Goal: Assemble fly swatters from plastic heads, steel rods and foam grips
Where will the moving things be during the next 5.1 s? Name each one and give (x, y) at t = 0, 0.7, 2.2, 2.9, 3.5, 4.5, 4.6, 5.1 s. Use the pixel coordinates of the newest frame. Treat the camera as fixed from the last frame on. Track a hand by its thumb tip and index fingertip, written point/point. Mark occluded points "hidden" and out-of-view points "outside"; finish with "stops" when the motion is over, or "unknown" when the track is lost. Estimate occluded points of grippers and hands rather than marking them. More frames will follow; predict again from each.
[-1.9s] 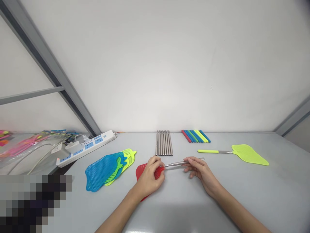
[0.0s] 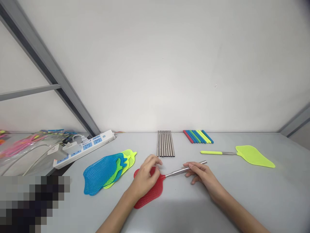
red plastic swatter head: (149, 187) (155, 175) (165, 166) (160, 171) (161, 172) (163, 172) (165, 173) (171, 180)
steel rod: (186, 169) (191, 163) (200, 157) (198, 161) (199, 162) (201, 160) (202, 161) (208, 169)
left hand: (156, 167)/(162, 167) (144, 156)/(142, 161) (160, 162)/(164, 159) (163, 165)/(167, 160) (164, 167)/(168, 162) (164, 166)/(169, 162) (166, 167)/(171, 164) (171, 172)/(176, 170)
right hand: (192, 163)/(185, 165) (197, 158)/(190, 159) (204, 155)/(200, 153) (198, 159)/(192, 157) (197, 161)/(192, 159) (217, 149)/(219, 145) (218, 150)/(219, 149) (221, 157)/(227, 168)

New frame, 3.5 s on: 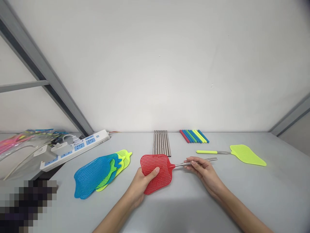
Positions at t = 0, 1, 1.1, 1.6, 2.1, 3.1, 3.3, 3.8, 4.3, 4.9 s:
red plastic swatter head: (156, 173) (159, 173) (161, 174) (167, 181) (166, 181) (165, 179) (164, 176) (165, 179) (166, 184) (164, 183)
steel rod: (195, 162) (197, 161) (198, 161) (204, 169) (204, 171) (203, 169) (203, 168) (203, 171) stops
left hand: (160, 168)/(164, 163) (160, 167)/(165, 163) (162, 168)/(167, 164) (167, 173)/(172, 171) (168, 173)/(172, 172) (166, 172)/(170, 168) (165, 170)/(170, 168) (166, 172)/(171, 171) stops
right hand: (193, 161)/(188, 159) (212, 149)/(215, 145) (214, 150)/(214, 149) (217, 157)/(222, 167) (220, 158)/(224, 171) (219, 156)/(223, 166) (219, 156)/(221, 162) (216, 157)/(221, 165) (214, 158)/(221, 167) (216, 156)/(221, 167)

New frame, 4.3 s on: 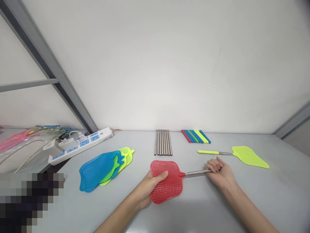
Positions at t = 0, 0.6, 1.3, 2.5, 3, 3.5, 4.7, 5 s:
red plastic swatter head: (167, 181) (165, 180) (160, 173) (148, 159) (150, 161) (151, 162) stops
steel rod: (204, 172) (203, 171) (198, 165) (184, 159) stops
left hand: (167, 171)/(171, 169) (167, 171)/(171, 170) (161, 164)/(167, 164) (146, 154)/(150, 152) (148, 155)/(152, 154) (151, 156)/(155, 155) (154, 159)/(148, 144) (164, 172)/(169, 158)
right hand: (215, 158)/(222, 167) (217, 156)/(222, 167) (212, 151)/(216, 158) (201, 156)/(196, 157) (201, 157)/(195, 156) stops

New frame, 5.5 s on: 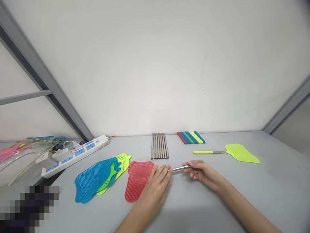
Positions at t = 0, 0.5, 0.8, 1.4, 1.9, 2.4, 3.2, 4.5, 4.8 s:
red plastic swatter head: (141, 180) (129, 193) (128, 194) (130, 195) (128, 193) stops
steel rod: (176, 169) (171, 171) (170, 172) (174, 175) (169, 171) (165, 167) (165, 166) (167, 168) (168, 168)
red foam grip: (182, 138) (182, 138) (182, 138) (181, 138) (178, 139) (184, 143) (190, 150) (194, 158) (194, 157)
left hand: (169, 184)/(176, 169) (156, 183)/(170, 169) (156, 183)/(169, 168) (159, 186)/(171, 172) (157, 181)/(168, 167) (158, 174)/(165, 162) (159, 174)/(165, 163) (160, 174)/(166, 165) (161, 176)/(168, 167)
right hand: (189, 163)/(184, 165) (194, 154)/(187, 152) (188, 150)/(187, 145) (185, 146)/(184, 141) (184, 145)/(182, 141) (190, 150)/(188, 144) (199, 154)/(196, 149) (202, 154)/(202, 148) (201, 154)/(201, 149)

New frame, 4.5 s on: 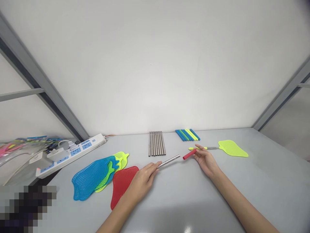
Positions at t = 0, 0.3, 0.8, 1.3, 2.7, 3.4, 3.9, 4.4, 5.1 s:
red plastic swatter head: (126, 185) (127, 187) (127, 188) (125, 189) (128, 185) (127, 179) (128, 179) (130, 189) (133, 178)
steel rod: (164, 164) (165, 164) (166, 167) (165, 167) (169, 174) (169, 173) (170, 176) (171, 180) (172, 178)
red foam grip: (190, 154) (189, 154) (188, 154) (187, 154) (188, 170) (186, 172) (186, 174) (185, 177) (186, 179)
left hand: (157, 170)/(163, 161) (159, 171)/(165, 163) (160, 172)/(165, 164) (160, 172)/(165, 165) (165, 177)/(170, 172) (164, 178)/(169, 172) (166, 179)/(171, 174) (167, 182)/(173, 180) (170, 180)/(175, 175)
right hand: (197, 150)/(197, 144) (196, 150)/(196, 145) (196, 150)/(195, 146) (196, 150)/(195, 146) (192, 149)/(185, 149) (189, 152)/(182, 153) (185, 155)/(179, 157) (183, 157)/(177, 162) (180, 166)/(175, 173)

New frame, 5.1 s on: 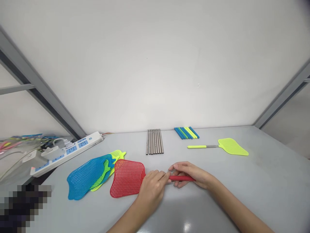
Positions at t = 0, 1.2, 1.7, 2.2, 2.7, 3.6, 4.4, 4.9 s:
red plastic swatter head: (128, 178) (133, 190) (130, 177) (128, 189) (149, 186) (154, 171) stops
steel rod: (169, 178) (170, 185) (166, 178) (165, 175) (177, 164) (185, 159) stops
red foam grip: (183, 179) (186, 185) (183, 179) (179, 170) (189, 158) (198, 155) (195, 156) (195, 156)
left hand: (167, 180)/(172, 175) (162, 186)/(164, 193) (162, 178)/(162, 186) (163, 178)/(165, 181) (157, 173)/(162, 168) (150, 162)/(155, 159) (150, 162)/(156, 160) (151, 164)/(159, 160)
right hand: (177, 166)/(171, 172) (180, 183)/(177, 190) (178, 171)/(174, 181) (183, 165)/(178, 169) (194, 148)/(189, 154) (204, 146)/(201, 153) (199, 148)/(196, 154) (199, 148)/(196, 153)

